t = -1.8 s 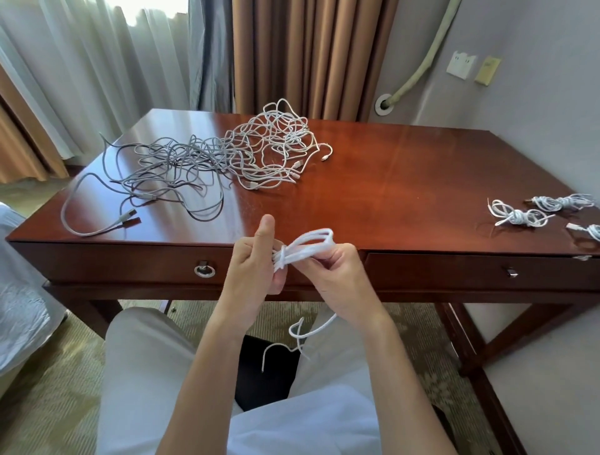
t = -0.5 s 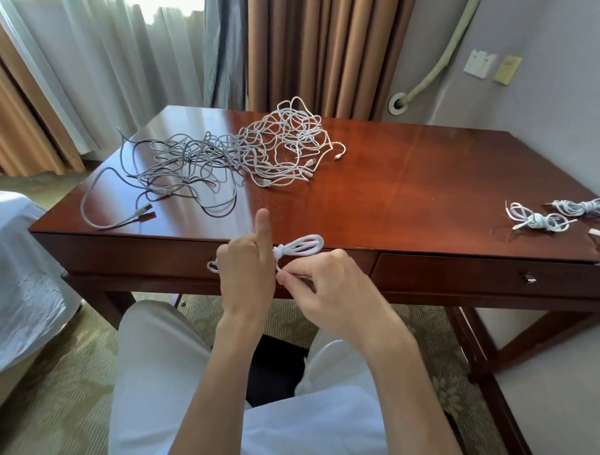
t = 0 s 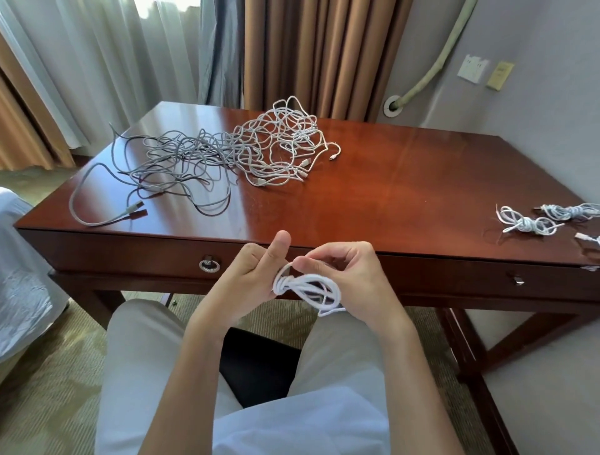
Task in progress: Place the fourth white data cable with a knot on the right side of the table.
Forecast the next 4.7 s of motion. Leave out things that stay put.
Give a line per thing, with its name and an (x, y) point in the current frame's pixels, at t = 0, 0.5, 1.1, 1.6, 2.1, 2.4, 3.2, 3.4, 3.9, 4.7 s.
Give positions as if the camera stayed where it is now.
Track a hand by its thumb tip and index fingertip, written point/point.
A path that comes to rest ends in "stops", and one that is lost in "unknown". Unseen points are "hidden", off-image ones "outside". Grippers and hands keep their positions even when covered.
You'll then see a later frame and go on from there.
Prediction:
coiled white data cable: (306, 288) (286, 252) (312, 276) (289, 272) (303, 285) (274, 252) (294, 301) (298, 297) (277, 263) (270, 244)
left hand: (288, 229)/(268, 291) (259, 214)/(252, 267) (298, 226)/(275, 282) (285, 234)/(255, 282) (298, 243)/(266, 291) (242, 221)/(248, 263) (293, 265)/(252, 289) (300, 254)/(264, 300) (259, 233)/(241, 279) (228, 219)/(248, 269)
right hand: (294, 262)/(297, 266) (283, 265)/(287, 275) (295, 275)/(298, 270) (297, 260)/(297, 269) (303, 261)/(297, 276) (275, 267)/(280, 284) (287, 290)/(296, 282) (296, 281)/(292, 275) (274, 281)/(281, 292) (270, 284)/(255, 270)

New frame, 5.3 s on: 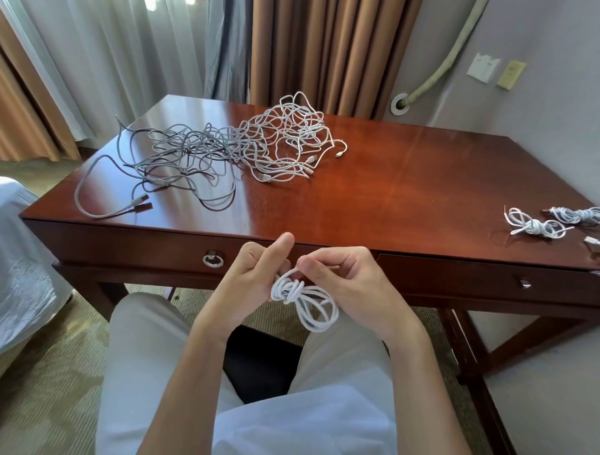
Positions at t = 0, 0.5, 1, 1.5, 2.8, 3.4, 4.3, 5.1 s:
coiled white data cable: (300, 296) (290, 270) (311, 287) (309, 245) (301, 246) (303, 260) stops
left hand: (296, 234)/(267, 293) (278, 225)/(273, 277) (286, 219)/(285, 286) (284, 231)/(290, 232) (296, 252)/(296, 242) (306, 227)/(298, 242) (288, 216)/(306, 237) (285, 213)/(304, 234)
right hand: (300, 264)/(291, 273) (272, 292)/(291, 314) (298, 267)/(300, 282) (299, 247)/(290, 263) (310, 230)/(309, 237) (315, 228)/(311, 235) (309, 230)/(316, 234) (329, 226)/(329, 234)

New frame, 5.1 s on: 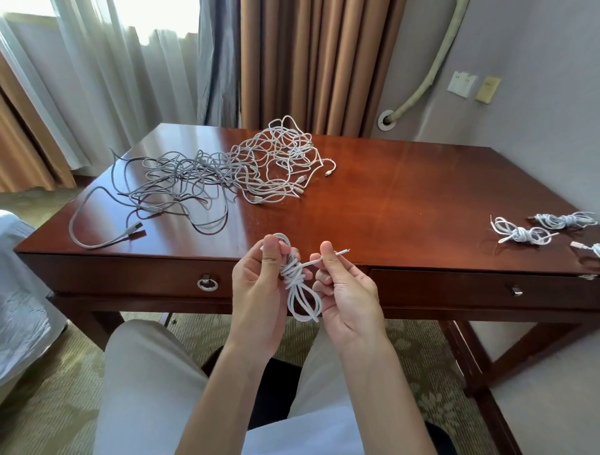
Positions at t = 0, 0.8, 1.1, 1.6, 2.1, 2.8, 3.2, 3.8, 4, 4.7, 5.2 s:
coiled white data cable: (294, 277) (309, 267) (310, 272) (296, 268) (298, 282) (305, 259) (300, 258) (307, 264) (306, 269) (285, 262) (301, 259)
left hand: (272, 237)/(292, 256) (318, 299)/(319, 223) (312, 260)/(326, 234) (302, 257)/(312, 232) (309, 264)/(314, 249) (302, 250)/(300, 252) (285, 244)/(288, 251) (274, 253)/(271, 257) (289, 244)/(284, 242) (257, 240)/(267, 243) (275, 240)/(289, 249)
right hand: (317, 246)/(318, 253) (337, 238)/(342, 250) (331, 243)/(323, 238) (338, 241)/(330, 226) (317, 257)/(308, 251) (311, 254)/(313, 250) (293, 258)/(273, 253) (316, 245)/(301, 264) (312, 249)/(294, 267) (312, 269)/(304, 265) (333, 274)/(335, 268)

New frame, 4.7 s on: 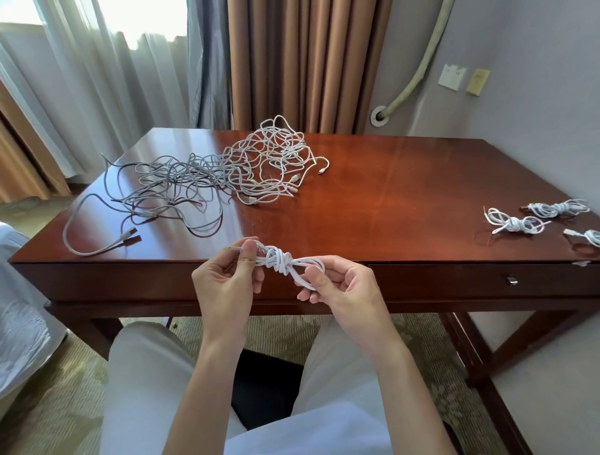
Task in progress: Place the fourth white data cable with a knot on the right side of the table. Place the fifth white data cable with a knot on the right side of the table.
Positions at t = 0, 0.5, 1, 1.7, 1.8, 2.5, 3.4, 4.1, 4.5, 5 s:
coiled white data cable: (279, 262) (295, 257) (325, 260) (432, 238) (454, 242) (523, 232) (535, 235) stops
loose tangled white data cable: hidden hidden hidden hidden hidden hidden hidden (289, 173) (289, 166) (303, 159)
left hand: (251, 241)/(260, 243) (269, 240)/(283, 248) (300, 240)/(311, 253) (410, 233)/(412, 237) (428, 239)/(427, 247) (506, 223)/(502, 225) (485, 221)/(483, 231) (317, 203)/(320, 199) (296, 197)/(294, 191) (298, 193)/(287, 182)
right hand: (307, 267)/(299, 263) (327, 272)/(329, 265) (367, 264)/(366, 268) (473, 236)/(470, 235) (490, 236)/(488, 234) (550, 226)/(544, 226) (591, 235)/(585, 228) (339, 195)/(338, 190) (298, 177)/(289, 171) (322, 159)/(317, 160)

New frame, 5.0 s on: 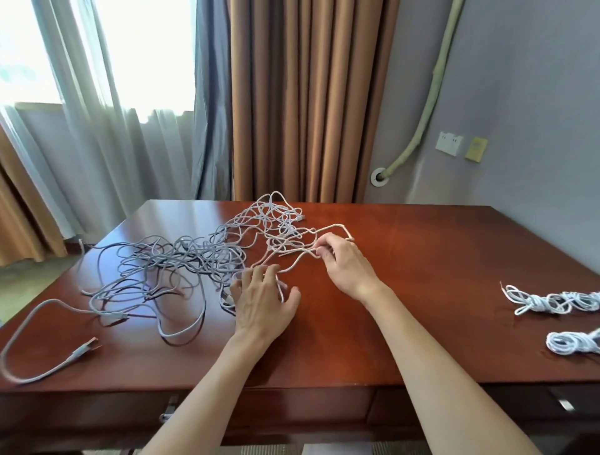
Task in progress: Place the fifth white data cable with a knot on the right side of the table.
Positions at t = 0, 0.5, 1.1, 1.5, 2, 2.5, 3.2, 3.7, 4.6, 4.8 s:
loose tangled white data cable: (298, 250) (329, 273) (345, 267) (350, 275) (328, 258) (310, 232) (318, 265) (320, 265) (298, 237) (303, 220)
left hand: (294, 286)/(281, 269) (288, 249)/(291, 239) (339, 210)/(330, 185) (375, 194)/(334, 181) (308, 179)/(321, 184) (308, 158)/(321, 163) (302, 252)/(292, 257) (263, 202)/(263, 224) (252, 117)/(251, 125) (270, 139)/(285, 169)
right hand: (320, 246)/(315, 246) (383, 192)/(374, 203) (430, 85)/(421, 89) (395, 79)/(388, 85) (382, 147)/(374, 153) (389, 172)/(378, 175) (314, 283)/(336, 290) (361, 271)/(352, 277) (299, 189)/(295, 201) (304, 159)/(303, 162)

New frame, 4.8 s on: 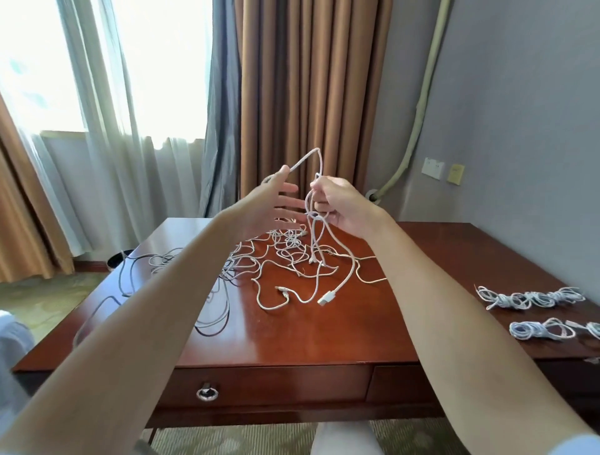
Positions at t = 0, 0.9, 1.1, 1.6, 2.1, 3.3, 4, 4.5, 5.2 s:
loose tangled white data cable: (315, 230) (332, 219) (337, 223) (336, 229) (332, 229) (334, 258) (306, 266) (305, 262) (311, 267)
left hand: (291, 172)/(300, 193) (300, 242)/(301, 243) (290, 252)/(292, 250) (301, 255)/(293, 257) (318, 265)/(320, 282) (300, 228)/(291, 244) (289, 215)/(290, 232) (247, 218)/(254, 228) (293, 254)/(291, 266)
right hand: (314, 186)/(314, 188) (367, 139)/(353, 142) (369, 151)/(356, 154) (364, 175)/(353, 171) (357, 171)/(346, 167) (330, 231)/(342, 233) (301, 252)/(313, 247) (306, 243)/(328, 249) (320, 237)/(338, 243)

